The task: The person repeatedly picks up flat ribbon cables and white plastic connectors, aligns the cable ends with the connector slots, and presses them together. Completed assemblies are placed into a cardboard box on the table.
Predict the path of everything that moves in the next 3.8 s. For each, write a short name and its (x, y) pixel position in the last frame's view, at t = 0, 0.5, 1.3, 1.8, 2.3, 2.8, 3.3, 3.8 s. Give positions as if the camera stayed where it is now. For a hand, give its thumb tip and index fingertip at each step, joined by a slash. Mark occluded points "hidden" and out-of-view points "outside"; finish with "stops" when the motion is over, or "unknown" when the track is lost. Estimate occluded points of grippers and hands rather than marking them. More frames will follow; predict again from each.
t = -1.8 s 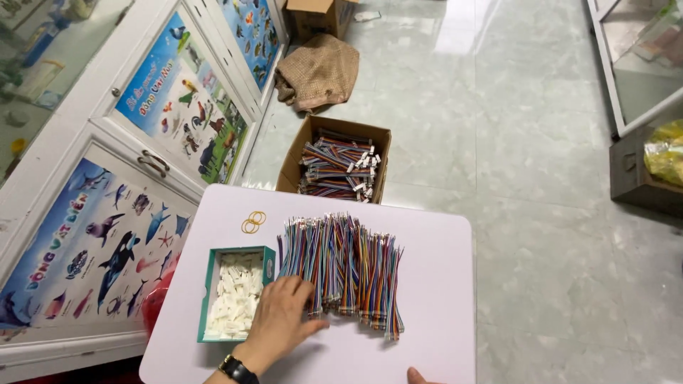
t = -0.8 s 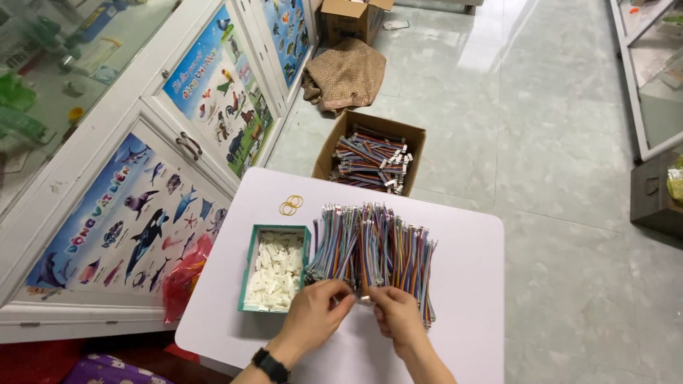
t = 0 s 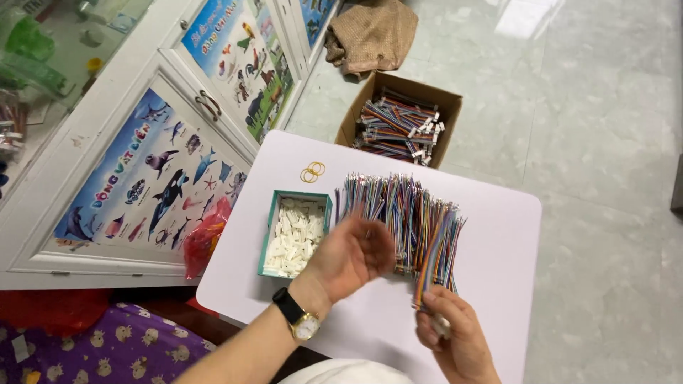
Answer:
multicolored ribbon cable: (431, 261) (372, 264) (377, 263) (369, 309) (364, 309) (361, 309) (360, 315) (357, 326)
left hand: (361, 215)/(379, 238) (354, 216)/(374, 227) (377, 232)/(388, 235) (413, 282)/(414, 287) (407, 280)/(415, 286) (403, 280)/(410, 286) (404, 289)/(412, 288) (405, 311)/(411, 315)
right hand: (426, 298)/(419, 304) (368, 303)/(367, 310) (383, 315)/(380, 322) (423, 266)/(410, 268) (422, 269)/(411, 272) (440, 273)/(419, 261) (425, 279)/(407, 282) (415, 302)/(402, 295)

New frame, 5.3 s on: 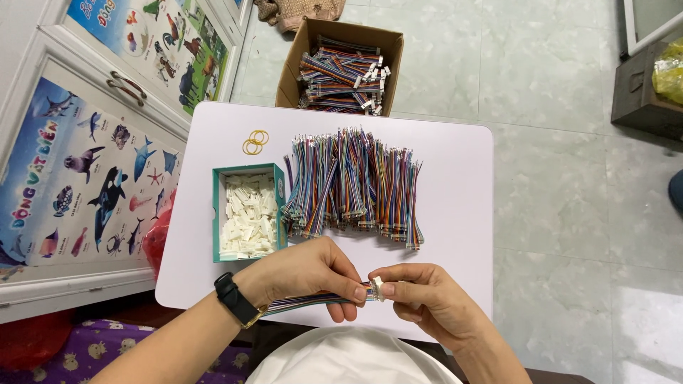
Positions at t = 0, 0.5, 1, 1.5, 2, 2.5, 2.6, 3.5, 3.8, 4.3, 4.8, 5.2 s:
multicolored ribbon cable: (316, 299) (315, 294) (318, 297) (325, 296) (324, 296) (328, 292) (330, 290) (325, 280) (327, 279) (327, 283) (351, 273) (351, 273)
white plastic connector: (378, 288) (376, 287) (374, 283) (373, 280) (373, 279) (380, 278) (381, 276) (378, 266) (379, 265) (371, 274) (386, 273) (386, 273)
left hand: (362, 299)/(361, 305) (360, 295)/(358, 302) (362, 296)/(360, 303) (366, 292)/(360, 301) (359, 291)/(361, 302) (365, 269)/(365, 287) (368, 269)/(365, 288) (370, 272)/(372, 284) (366, 274)/(358, 289) (363, 275)/(361, 287) (390, 256)/(399, 256) (407, 250)/(407, 258)
right hand: (385, 290)/(373, 279) (383, 291)/(374, 280) (380, 287)/(374, 275) (377, 285)/(373, 277) (375, 289)/(370, 280) (383, 282)/(376, 273) (385, 281)/(378, 274) (382, 279)/(379, 270) (381, 272)/(377, 264) (401, 267)/(393, 268) (435, 255)/(428, 261) (412, 261)/(400, 271)

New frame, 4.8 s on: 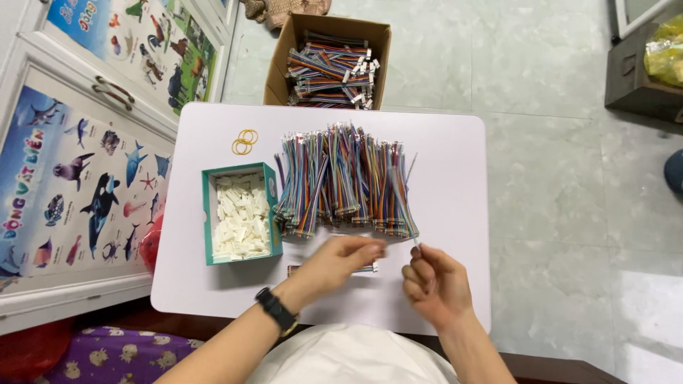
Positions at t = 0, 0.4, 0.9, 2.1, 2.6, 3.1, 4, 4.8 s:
multicolored ribbon cable: (401, 197) (391, 199) (362, 218) (355, 280) (355, 283) (352, 287) (345, 290) (324, 299)
left hand: (377, 249)/(387, 248) (392, 241)/(393, 250) (360, 207)/(372, 210) (381, 251)/(390, 255) (379, 254)/(387, 253) (378, 259)/(387, 261) (371, 251)/(381, 256) (366, 282)/(373, 285)
right hand: (423, 244)/(416, 251) (399, 252)/(388, 262) (373, 275)/(365, 286) (403, 226)/(390, 238) (396, 229)/(385, 244) (395, 227)/(389, 246) (385, 232)/(374, 238) (380, 268)/(369, 263)

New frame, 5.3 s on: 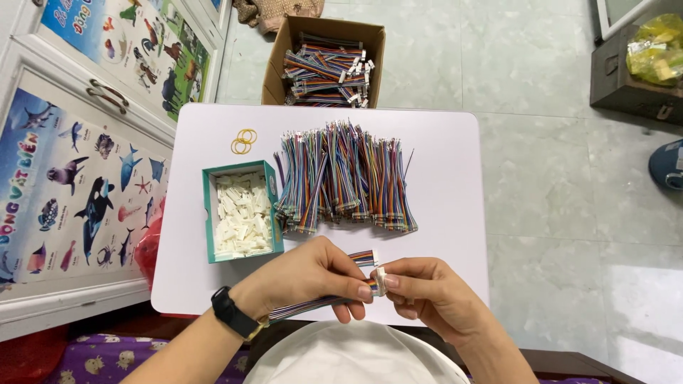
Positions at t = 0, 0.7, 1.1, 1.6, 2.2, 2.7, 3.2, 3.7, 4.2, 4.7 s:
multicolored ribbon cable: (319, 302) (317, 294) (317, 294) (316, 290) (315, 292) (318, 294) (325, 295) (328, 277) (331, 279) (336, 259)
white plastic connector: (380, 281) (382, 280) (381, 278) (380, 277) (376, 275) (377, 270) (373, 275) (379, 264) (371, 261) (360, 252)
left hand: (367, 295)/(370, 299) (364, 289)/(366, 297) (366, 289)/(365, 296) (363, 286)/(364, 294) (363, 286)/(362, 294) (365, 286)/(363, 293) (360, 283)/(356, 299) (360, 274)/(354, 285) (363, 275)/(358, 288) (355, 261)/(361, 244)
right hand: (388, 282)/(378, 278) (391, 280)/(379, 273) (389, 277)/(377, 271) (389, 276)/(378, 271) (385, 278)/(376, 272) (382, 276)/(375, 269) (373, 284)/(368, 277) (380, 269)/(373, 263) (377, 273)/(369, 268) (385, 228)/(398, 228)

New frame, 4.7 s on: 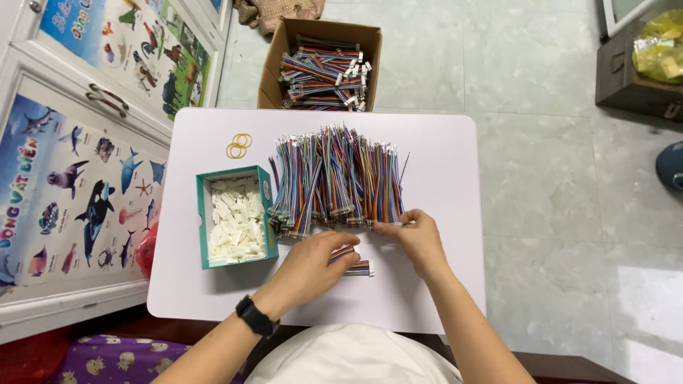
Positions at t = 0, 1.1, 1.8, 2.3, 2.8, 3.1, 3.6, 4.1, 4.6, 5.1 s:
multicolored ribbon cable: (333, 257) (338, 240) stops
multicolored ribbon cable: hidden (354, 218) (347, 281) (325, 269) (320, 297) (314, 299) (312, 294) stops
white plastic connector: hidden hidden hidden (404, 247) (380, 277) (376, 278) (377, 280) (378, 276) stops
left hand: (351, 259)/(357, 242) (350, 192)/(362, 200) (385, 243)/(388, 248) (362, 230)/(374, 231) (365, 281)/(373, 287) (362, 289)/(366, 293) (362, 288)/(361, 298) (364, 285)/(361, 295) stops
right hand: (381, 226)/(395, 227) (367, 274)/(350, 283) (399, 220)/(380, 232) (406, 245)/(394, 207) (379, 293)/(364, 262) (384, 280)/(372, 274) (387, 282)/(372, 275) (388, 278)/(372, 271) (386, 277)/(373, 272) (380, 279)/(372, 273)

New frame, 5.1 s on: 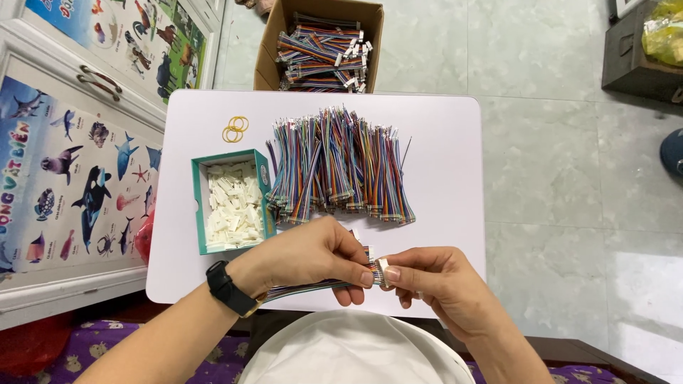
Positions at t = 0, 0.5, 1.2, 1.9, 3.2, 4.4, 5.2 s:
multicolored ribbon cable: (318, 285) (322, 286) (329, 281) (333, 273) (338, 248) hidden hidden
multicolored ribbon cable: hidden hidden hidden hidden (401, 184) (373, 266) (363, 277)
white plastic connector: (383, 271) (381, 263) (379, 265) (384, 260) (366, 240) hidden hidden
left hand: (367, 283)/(365, 290) (372, 279)/(367, 287) (373, 272)/(368, 286) (368, 269)/(369, 281) (362, 253)/(363, 231) (402, 242)/(409, 243) (397, 247)/(404, 246)
right hand: (390, 275)/(381, 269) (387, 270)/(381, 265) (380, 273)/(376, 268) (387, 266)/(381, 257) (392, 216)/(413, 215) (428, 209)/(402, 225) (425, 209)/(402, 239)

